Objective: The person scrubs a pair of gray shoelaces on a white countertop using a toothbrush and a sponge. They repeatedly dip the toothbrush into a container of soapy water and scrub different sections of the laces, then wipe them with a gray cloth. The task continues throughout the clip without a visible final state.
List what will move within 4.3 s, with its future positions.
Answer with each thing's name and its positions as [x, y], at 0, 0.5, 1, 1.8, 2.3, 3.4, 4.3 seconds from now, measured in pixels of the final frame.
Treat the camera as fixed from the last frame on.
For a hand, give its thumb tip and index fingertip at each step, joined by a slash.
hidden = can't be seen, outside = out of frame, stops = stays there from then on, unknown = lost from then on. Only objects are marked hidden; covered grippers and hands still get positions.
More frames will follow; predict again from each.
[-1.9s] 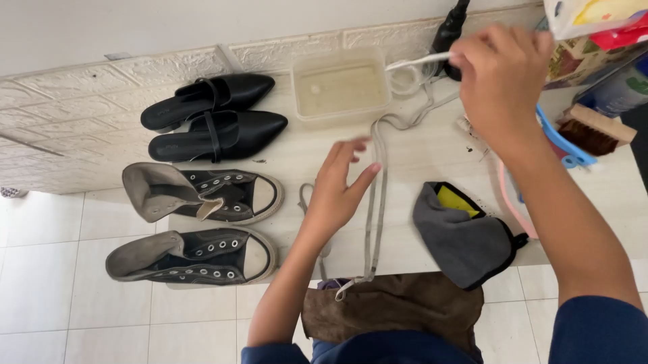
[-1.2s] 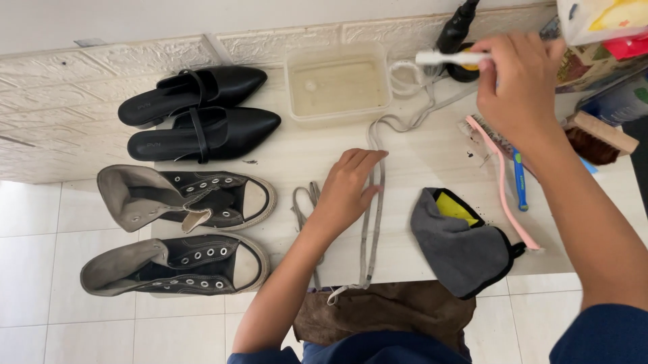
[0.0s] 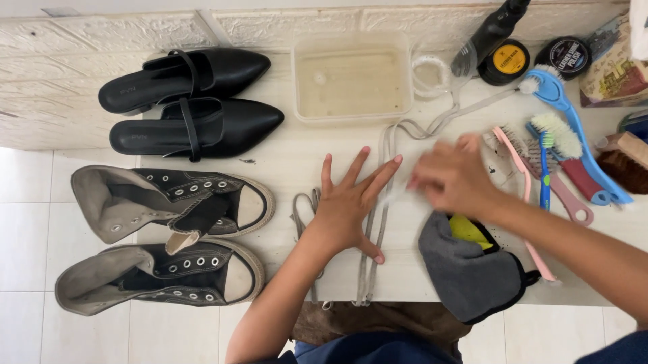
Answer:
white toothbrush: [403, 190] [394, 216] [399, 198] [414, 162] [396, 210] [433, 151] [423, 126]
left hand: [378, 270]/[397, 158] [374, 266]/[398, 156] [376, 268]/[399, 157] [375, 267]/[400, 158] [376, 267]/[400, 160] [380, 266]/[399, 162] [364, 254]/[377, 169]
right hand: [416, 183]/[419, 187] [406, 199]/[416, 209] [417, 189]/[418, 190] [422, 157]/[432, 161] [415, 197]/[417, 202] [448, 134]/[467, 148] [428, 125]/[460, 119]

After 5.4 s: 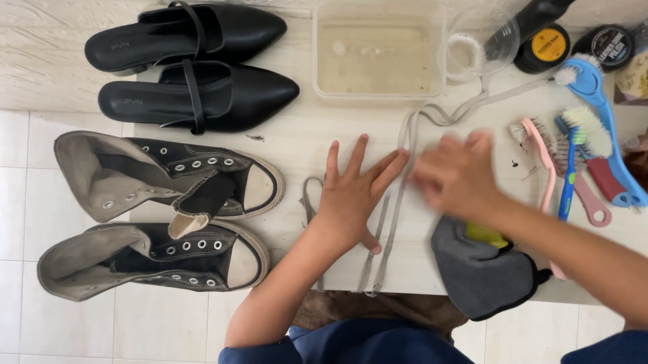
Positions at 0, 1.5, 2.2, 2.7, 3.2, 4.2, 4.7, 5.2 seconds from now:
white toothbrush: hidden [416, 164] [391, 223] hidden hidden [415, 170] [444, 168] [412, 67]
gray shoelace: [404, 172] [404, 172] [404, 172] [404, 172] [404, 172] [404, 172] [404, 172] [416, 166]
left hand: [371, 256]/[404, 149] [371, 257]/[406, 149] [373, 256]/[405, 150] [376, 255]/[407, 150] [377, 257]/[410, 151] [383, 242]/[411, 140] [373, 234]/[406, 138] [347, 199]/[415, 173]
right hand: [413, 178]/[426, 177] [429, 155]/[440, 162] [403, 211]/[409, 217] [411, 207]/[414, 208] [426, 166]/[436, 169] [427, 162]/[443, 169] [452, 164]/[470, 164] [460, 48]/[438, 61]

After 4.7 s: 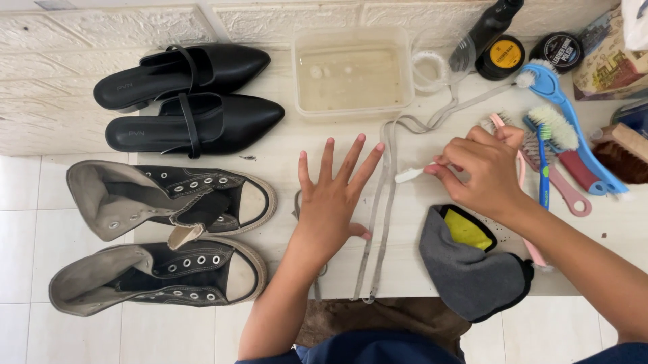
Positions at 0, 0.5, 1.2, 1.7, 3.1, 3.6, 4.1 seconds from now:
white toothbrush: [419, 171] [379, 84] [412, 180] [430, 181] hidden [406, 185] [384, 191]
left hand: [362, 240]/[380, 146] [332, 207]/[393, 178] [378, 216]/[407, 158] [384, 269]/[402, 175] [373, 278]/[399, 174] [374, 280]/[399, 177] [378, 278]/[368, 213]
right hand: [425, 166]/[441, 166] [418, 64]/[400, 77] [423, 176]/[433, 171] [445, 177]/[453, 170] [416, 202]/[419, 205] [417, 180]/[426, 185] [404, 175]/[388, 188]

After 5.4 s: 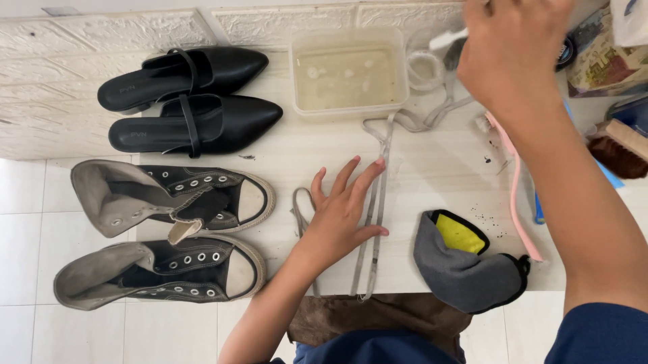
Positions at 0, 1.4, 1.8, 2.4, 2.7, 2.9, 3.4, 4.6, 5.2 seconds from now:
white toothbrush: [456, 36] [387, 219] [382, 227] [393, 179] hidden hidden hidden [417, 163] [445, 46]
left hand: [384, 238]/[381, 168] [373, 272]/[388, 165] [373, 271]/[388, 165] [375, 272]/[388, 166] [375, 272]/[388, 167] [374, 273]/[388, 168] [374, 275]/[388, 170] [374, 277]/[387, 171] [359, 257]/[371, 168]
right hand: [485, 51]/[467, 30] [401, 207]/[409, 212] [402, 206]/[406, 212] [403, 187]/[411, 188] [408, 195]/[412, 196] [407, 185]/[414, 191] [403, 194]/[408, 199] [433, 144]/[438, 156] [491, 52]/[476, 48]

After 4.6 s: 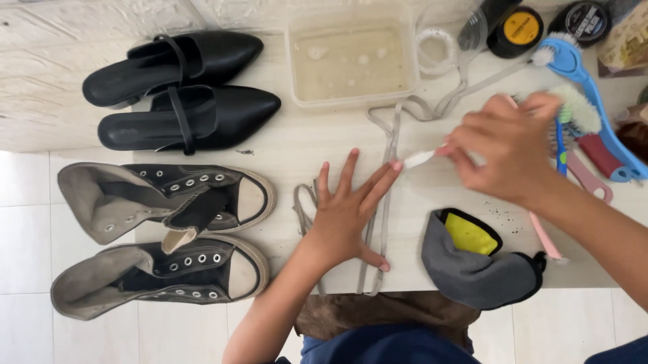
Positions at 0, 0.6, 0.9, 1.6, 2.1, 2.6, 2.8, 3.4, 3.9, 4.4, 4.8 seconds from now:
white toothbrush: [427, 156] [464, 23] [392, 190] [395, 183] [386, 207] [377, 231] [374, 240] [378, 236] [377, 243] [377, 244] [382, 231]
left hand: [381, 275]/[395, 165] [364, 255]/[377, 163] [365, 272]/[380, 161] [365, 275]/[389, 167] stops
right hand: [446, 134]/[451, 148] [518, 29]/[501, 25] [406, 173]/[419, 179] [408, 190]/[406, 189] [406, 186]/[407, 190] [396, 204]/[401, 200] [398, 213]/[397, 213] [409, 210]/[401, 209] [401, 215]/[398, 215] [402, 215]/[403, 219] [409, 189]/[408, 192]

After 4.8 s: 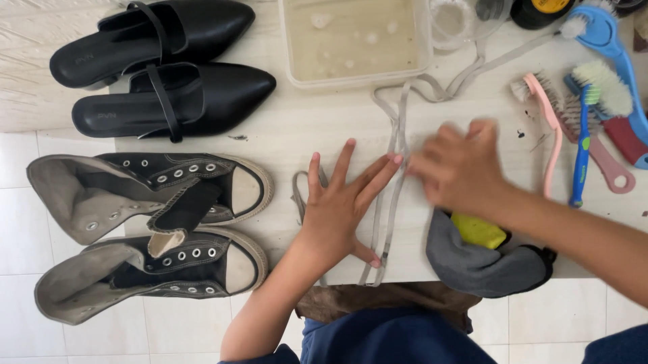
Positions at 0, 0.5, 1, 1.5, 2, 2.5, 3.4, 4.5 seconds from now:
white toothbrush: [388, 221] [396, 204] [404, 186] [448, 246] [346, 246] [386, 126] [400, 145] [426, 98]
gray and yellow cloth: [485, 255] [485, 255] [485, 255] [477, 259] [399, 273] [428, 184] [437, 204] [454, 169]
gray shoelace: [398, 147] [398, 147] [398, 147] [408, 172] [408, 163] [393, 195] [400, 192] [404, 195]
left hand: [371, 270]/[397, 157] [370, 269]/[398, 159] [372, 271]/[398, 161] [395, 289]/[382, 282] [375, 302]/[384, 289] [376, 287]/[384, 281] [374, 286]/[381, 289] [372, 293]/[381, 295]
right hand: [418, 177]/[417, 180] [422, 178]/[420, 183] [422, 185]/[424, 186] [456, 268]/[462, 239] [370, 243]/[355, 231] [398, 148]/[398, 121] [408, 163]/[412, 142] [430, 120]/[450, 113]

